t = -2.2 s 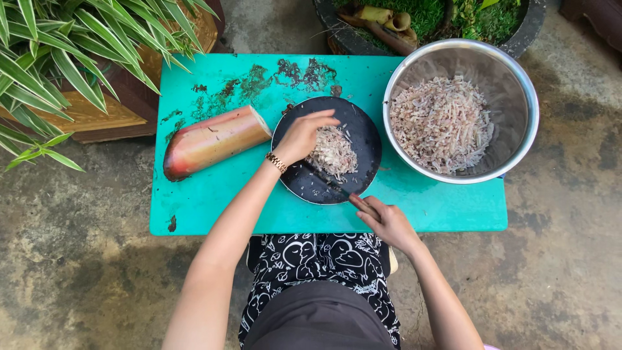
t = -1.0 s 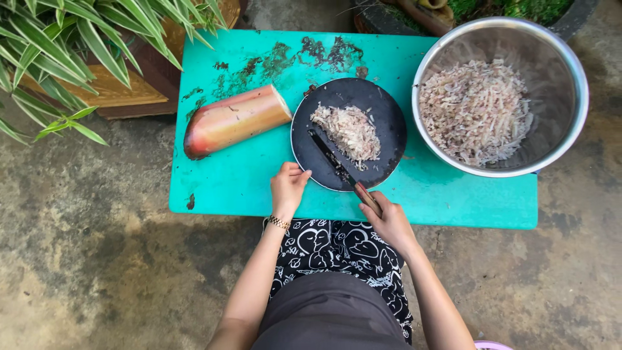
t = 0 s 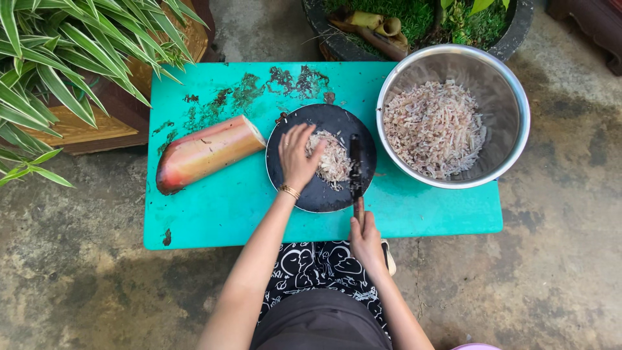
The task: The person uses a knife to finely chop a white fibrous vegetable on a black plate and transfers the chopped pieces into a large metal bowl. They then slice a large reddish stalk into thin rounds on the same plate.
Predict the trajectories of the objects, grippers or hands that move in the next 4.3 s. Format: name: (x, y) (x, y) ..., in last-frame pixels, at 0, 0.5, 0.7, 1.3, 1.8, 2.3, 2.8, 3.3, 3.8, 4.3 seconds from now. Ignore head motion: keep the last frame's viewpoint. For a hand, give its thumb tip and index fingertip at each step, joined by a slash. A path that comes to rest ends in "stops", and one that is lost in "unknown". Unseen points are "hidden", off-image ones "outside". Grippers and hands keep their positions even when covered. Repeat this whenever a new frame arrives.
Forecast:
knife with dark blade and wooden handle: (357, 185) (333, 193) (332, 189) (416, 154) (492, 140) (476, 152) (475, 177) (490, 150) (494, 168) (479, 172)
pile of chopped white vegetable: (330, 158) (324, 147) (322, 146) (430, 94) hidden hidden hidden hidden hidden hidden
left hand: (325, 142)/(313, 127) (332, 149)/(329, 136) (327, 144)/(323, 133) (432, 97)/(431, 82) (463, 60)/(463, 50) (474, 169)/(491, 155) (469, 114)/(482, 93) (453, 159)/(508, 159) (419, 115)/(470, 94) (420, 112)/(440, 70)
right hand: (353, 217)/(356, 214) (325, 214)/(332, 213) (323, 212)/(330, 211) (400, 181)/(404, 178) (466, 175)/(470, 177) (473, 179)/(461, 176) (480, 213)/(462, 208) (479, 191)/(501, 182) (488, 214)/(511, 205) (470, 219)/(471, 209)

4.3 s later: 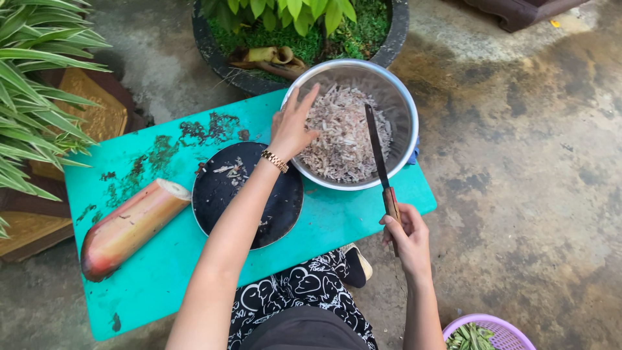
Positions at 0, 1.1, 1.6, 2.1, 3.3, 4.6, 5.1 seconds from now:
knife with dark blade and wooden handle: (381, 171) (380, 195) (391, 201) (287, 240) (261, 212) (278, 243) (288, 235)
left hand: (314, 133)/(314, 93) (349, 142)/(350, 132) (352, 144)/(353, 142) (227, 161)/(221, 156) (226, 237)/(222, 235) (235, 210)/(230, 208) (246, 220)/(242, 219)
right hand: (387, 218)/(388, 207) (379, 234)/(377, 225) (388, 241)/(388, 233) (312, 267)/(311, 254) (267, 244)/(274, 236) (299, 279)/(301, 261) (304, 269)/(309, 253)

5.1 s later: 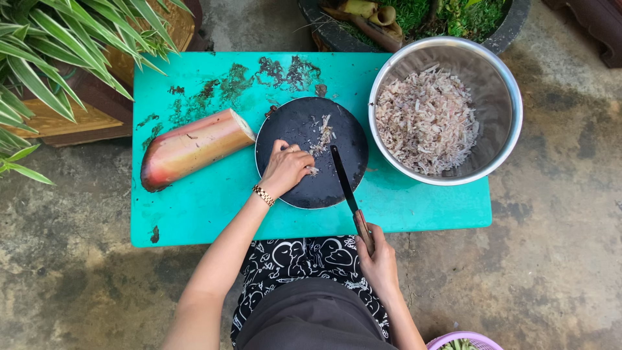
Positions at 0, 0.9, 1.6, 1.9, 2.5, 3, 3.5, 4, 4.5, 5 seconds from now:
knife with dark blade and wooden handle: (351, 200) (335, 186) (339, 187) (332, 183) (334, 183) (329, 189) (351, 175) (340, 176) (347, 186) (365, 202)
small heap of white vegetable scraps: (323, 135) (323, 135) (323, 135) (323, 135) (323, 135) (323, 135) (323, 135) (316, 153) stops
left hand: (311, 171)/(307, 169) (306, 156)/(305, 153) (313, 157)/(313, 155) (312, 156)/(313, 155) (311, 156)/(310, 154) (308, 158)/(308, 156) (306, 180)/(296, 162) (290, 162)/(295, 164) (332, 186)/(337, 165) (302, 134)/(301, 121)
right hand: (358, 237)/(365, 224) (346, 223)/(355, 214) (348, 223)/(356, 216) (338, 220)/(348, 218) (342, 220)/(352, 215) (341, 224)/(350, 220) (357, 206)/(365, 197) (353, 205)/(363, 199) (366, 218)/(373, 207) (369, 233)/(363, 226)

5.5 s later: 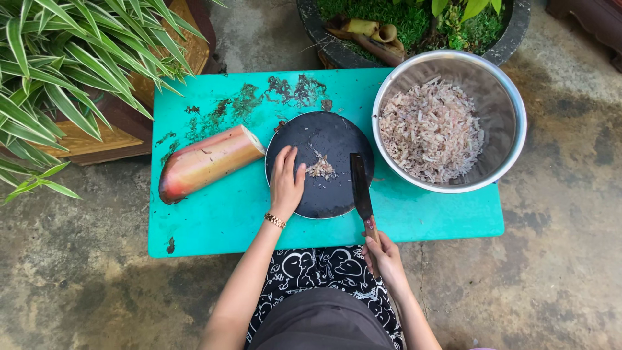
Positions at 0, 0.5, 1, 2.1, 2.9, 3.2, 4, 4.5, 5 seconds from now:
knife with dark blade and wooden handle: (364, 209) (331, 201) (332, 200) (461, 177) (480, 174) (485, 169) (384, 182) (349, 194) (335, 204)
large reddish stalk: (210, 162) (210, 162) (210, 162) (210, 162) (210, 162) (210, 162) (204, 168) (205, 170) (261, 184)
left hand: (304, 165)/(294, 150) (329, 178)/(297, 153) (338, 173)/(308, 144) (455, 182)/(472, 159) (435, 156)/(465, 129) (417, 155)/(444, 131) (252, 169)/(234, 121) (232, 184)/(215, 131) (296, 195)/(279, 145)
right hand: (368, 238)/(362, 233) (335, 229)/(331, 227) (336, 227)/(330, 223) (457, 210)/(444, 203) (465, 211)/(464, 207) (466, 208)/(465, 202) (381, 219)/(388, 212) (356, 231)/(363, 226) (345, 240)/(353, 226)

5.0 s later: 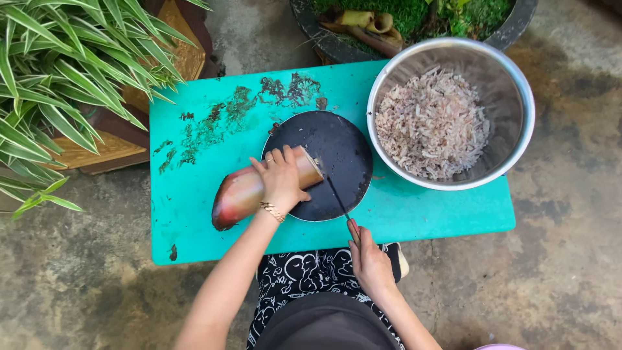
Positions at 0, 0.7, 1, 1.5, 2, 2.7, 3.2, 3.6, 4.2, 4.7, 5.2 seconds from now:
knife with dark blade and wooden handle: (342, 206) (323, 181) (335, 199) (328, 177) (339, 200) (331, 184) (329, 177) (333, 176) (328, 182) (327, 170) (335, 173)
large reddish stalk: (266, 186) (263, 175) (271, 174) (271, 166) (272, 180) (271, 171) (269, 166) (274, 171) (275, 174) (278, 173) (280, 176)
left hand: (303, 196)/(285, 145) (301, 185)/(285, 140) (306, 182)/(295, 138) (304, 182)/(297, 138) (297, 159)/(289, 144) (308, 182)/(297, 142) (304, 180)/(294, 139) (310, 184)/(300, 143) (306, 170)/(301, 142) (312, 182)/(305, 147) (310, 182)/(305, 146)
right hand: (351, 244)/(360, 230) (337, 216)/(344, 212) (344, 224)/(351, 218) (336, 215)/(345, 210) (344, 231)/(354, 228) (337, 217)/(346, 212) (335, 213)/(345, 210) (339, 209)/(349, 205) (343, 217)/(349, 213) (336, 204)/(344, 199) (341, 206)/(347, 202)

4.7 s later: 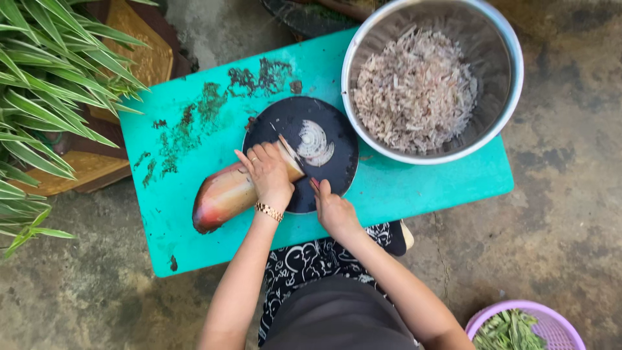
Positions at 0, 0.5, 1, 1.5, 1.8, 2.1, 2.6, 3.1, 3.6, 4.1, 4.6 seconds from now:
knife with dark blade and wooden handle: (301, 167) (310, 168) (312, 194) (302, 182) (294, 167) (299, 169) (303, 168) (322, 170) (380, 187) (323, 203) (316, 201)
left hand: (287, 184)/(269, 152) (285, 184)/(268, 151) (287, 176)/(265, 148) (288, 180)/(264, 149) (287, 181)/(267, 152) (288, 182)/(268, 151) (295, 188)/(262, 144) (295, 196)/(263, 144) (290, 190)/(266, 150) (290, 186)/(253, 142) (280, 189)/(267, 149)
right hand: (317, 200)/(325, 193) (323, 200)/(329, 194) (331, 228)/(342, 225) (328, 216)/(330, 210) (315, 199)/(323, 199) (319, 196)/(326, 194) (318, 198)/(326, 191) (334, 210)/(339, 203) (384, 214)/(394, 208) (333, 233)/(340, 222) (332, 233)/(340, 221)

